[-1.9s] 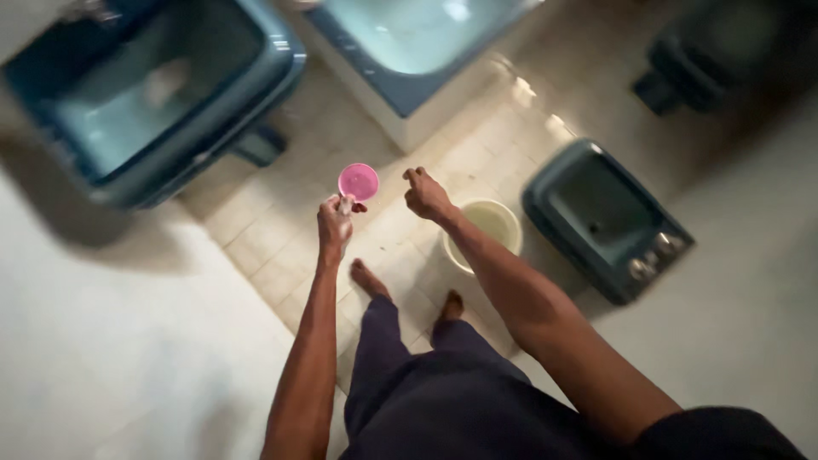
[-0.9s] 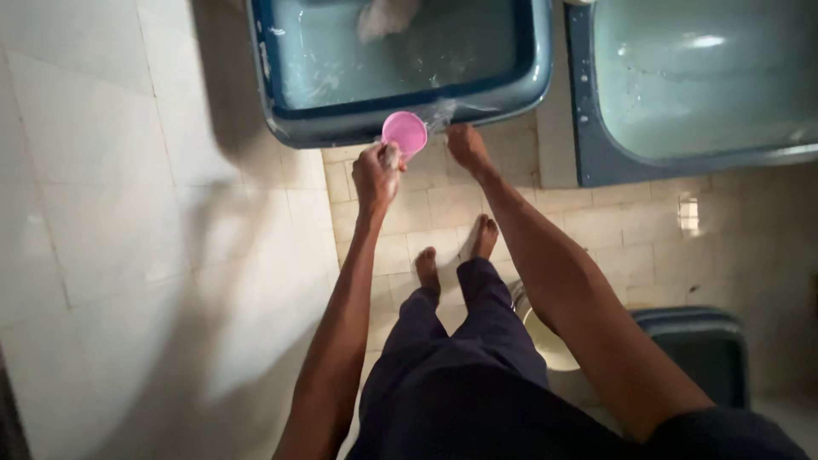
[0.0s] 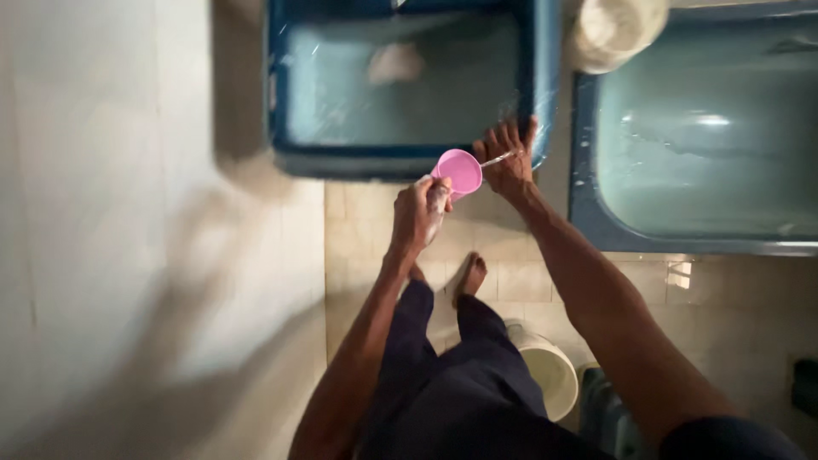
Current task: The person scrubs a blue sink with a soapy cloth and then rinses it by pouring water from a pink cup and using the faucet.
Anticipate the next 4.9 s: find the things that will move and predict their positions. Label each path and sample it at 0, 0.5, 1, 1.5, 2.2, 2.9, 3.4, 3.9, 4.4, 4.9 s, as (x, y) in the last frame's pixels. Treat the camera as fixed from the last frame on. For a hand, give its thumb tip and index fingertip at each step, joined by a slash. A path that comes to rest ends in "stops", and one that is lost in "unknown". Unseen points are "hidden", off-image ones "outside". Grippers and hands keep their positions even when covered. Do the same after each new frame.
pink plastic cup: (456, 172) (312, 201) (208, 214) (135, 139) (367, 191) (667, 408) (570, 369) (547, 371) (638, 386) (645, 261)
left hand: (446, 183)/(446, 196) (322, 206)/(315, 218) (219, 211)/(219, 222) (173, 133)/(171, 150) (376, 200)/(360, 210) (667, 416)/(648, 403) (562, 376)/(557, 373) (545, 370)/(541, 362) (636, 383)/(620, 384) (628, 263)/(614, 272)
right hand: (479, 143)/(487, 127) (365, 182)/(342, 147) (286, 198)/(263, 152) (245, 148)/(247, 135) (412, 187)/(415, 159) (625, 428)/(638, 415) (595, 434)/(604, 431) (583, 441)/(590, 437) (632, 440)/(643, 433) (636, 306)/(638, 299)

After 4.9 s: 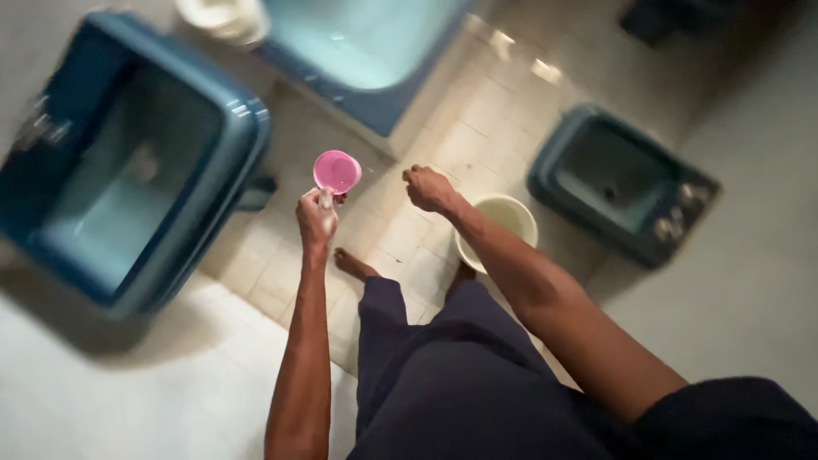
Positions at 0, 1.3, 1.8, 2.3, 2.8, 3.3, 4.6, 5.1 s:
pink plastic cup: (336, 172) (8, 294) (15, 356) outside outside outside (109, 192) (59, 318)
left hand: (326, 186)/(338, 197) outside/(31, 307) (13, 363)/(41, 365) outside outside outside/(11, 246) (134, 184)/(134, 194) (79, 298)/(78, 303)
right hand: (410, 187)/(409, 181) (100, 239)/(108, 248) (122, 301)/(149, 304) outside (37, 268)/outside (81, 191)/(79, 197) (214, 178)/(198, 155) (182, 319)/(174, 315)

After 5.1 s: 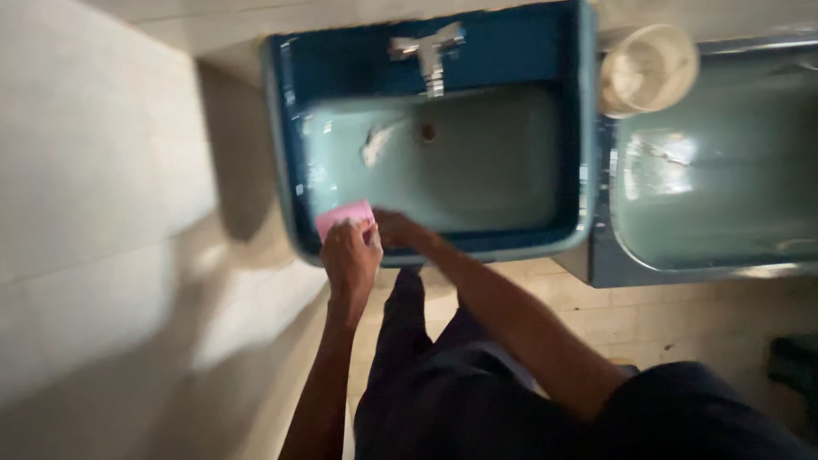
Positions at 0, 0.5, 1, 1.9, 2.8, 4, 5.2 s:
pink plastic cup: (345, 220) (340, 193) (365, 193) (402, 217) (641, 420) (512, 407) outside
left hand: (375, 225)/(368, 224) (361, 200)/(353, 203) (382, 202)/(373, 204) (404, 228)/(396, 228) (631, 424)/(609, 409) (508, 412)/(506, 408) outside
right hand: (363, 242)/(357, 224) (360, 204)/(372, 167) (443, 165)/(472, 133) (461, 222)/(464, 220) (610, 424)/(613, 413) outside outside

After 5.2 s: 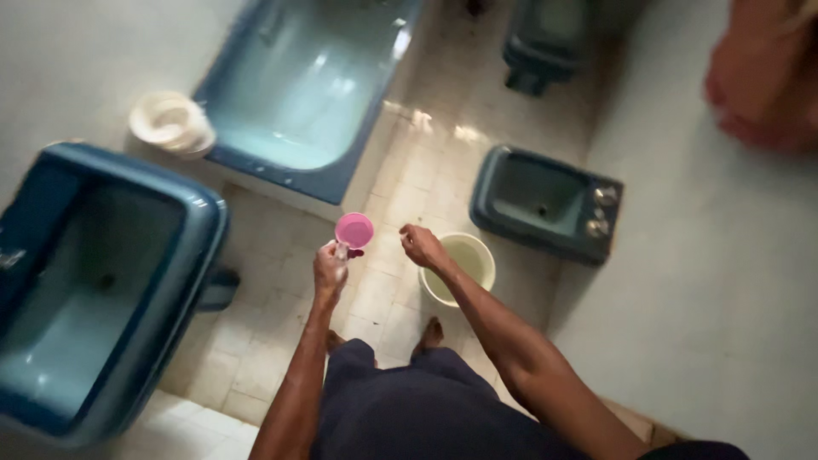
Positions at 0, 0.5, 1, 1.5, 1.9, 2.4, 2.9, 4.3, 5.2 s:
pink plastic cup: (354, 231) (147, 280) outside outside outside outside outside outside outside
left hand: (342, 242)/(355, 249) (138, 296)/(161, 302) outside outside outside outside outside outside outside
right hand: (404, 236)/(403, 230) (237, 250)/(233, 246) (86, 313)/(84, 313) (70, 331)/(71, 332) outside outside outside outside (61, 451)/outside

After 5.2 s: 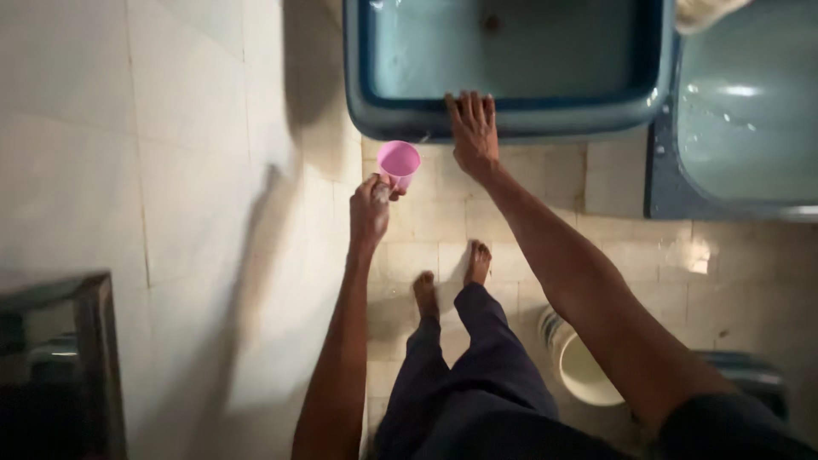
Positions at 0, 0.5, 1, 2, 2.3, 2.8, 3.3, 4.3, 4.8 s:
pink plastic cup: (397, 162) (454, 203) (528, 222) (684, 341) (646, 388) (579, 371) (694, 438) (644, 136) (683, 25)
left hand: (386, 175)/(396, 187) (450, 204)/(458, 214) (511, 230)/(521, 240) (693, 351)/(669, 338) (635, 394)/(628, 387) (577, 370)/(575, 368) (701, 431)/(688, 424) (631, 139)/(620, 155) (676, 28)/(658, 47)
right hand: (469, 131)/(449, 91) (502, 212)/(493, 214) (544, 145)/(547, 160) (636, 333)/(618, 321) (605, 403)/(595, 392) (561, 445)/(552, 439) (630, 458)/(620, 454) (645, 166)/(656, 152) (670, 47)/(705, 36)

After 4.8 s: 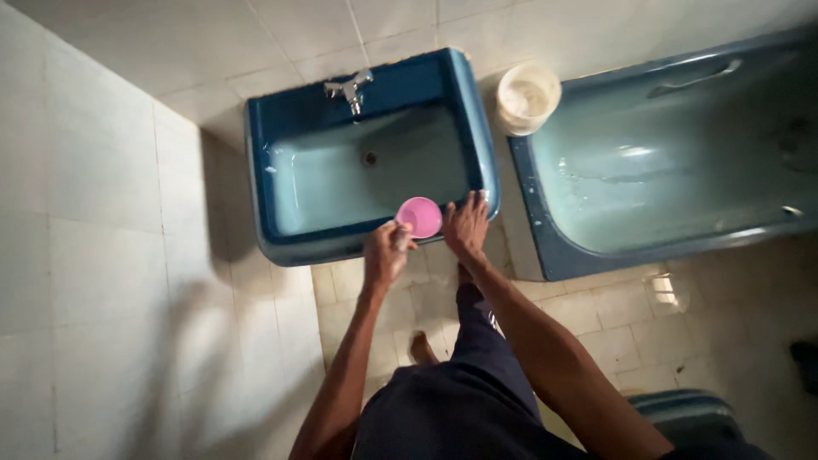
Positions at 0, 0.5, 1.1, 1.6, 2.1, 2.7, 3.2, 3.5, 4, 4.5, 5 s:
pink plastic cup: (418, 218) (417, 157) (408, 102) (396, 100) (390, 114) (362, 126) (431, 175) (442, 163) (424, 123) (430, 211) (426, 218)
left hand: (409, 226)/(410, 237) (416, 162)/(413, 175) (408, 104)/(406, 122) (398, 106)/(394, 120) (391, 121)/(389, 132) (355, 132)/(362, 144) (439, 178)/(430, 187) (445, 163)/(440, 176) (434, 132)/(430, 136) (445, 219)/(440, 225) (437, 225)/(434, 229)
right hand: (450, 205)/(473, 190) (440, 148)/(468, 126) (429, 103)/(440, 59) (430, 135)/(452, 102) (408, 96)/(390, 62) (420, 104)/(423, 63) (451, 170)/(478, 153) (442, 115)/(469, 82) (439, 126)/(463, 95) (453, 191)/(475, 167) (446, 196)/(453, 178)

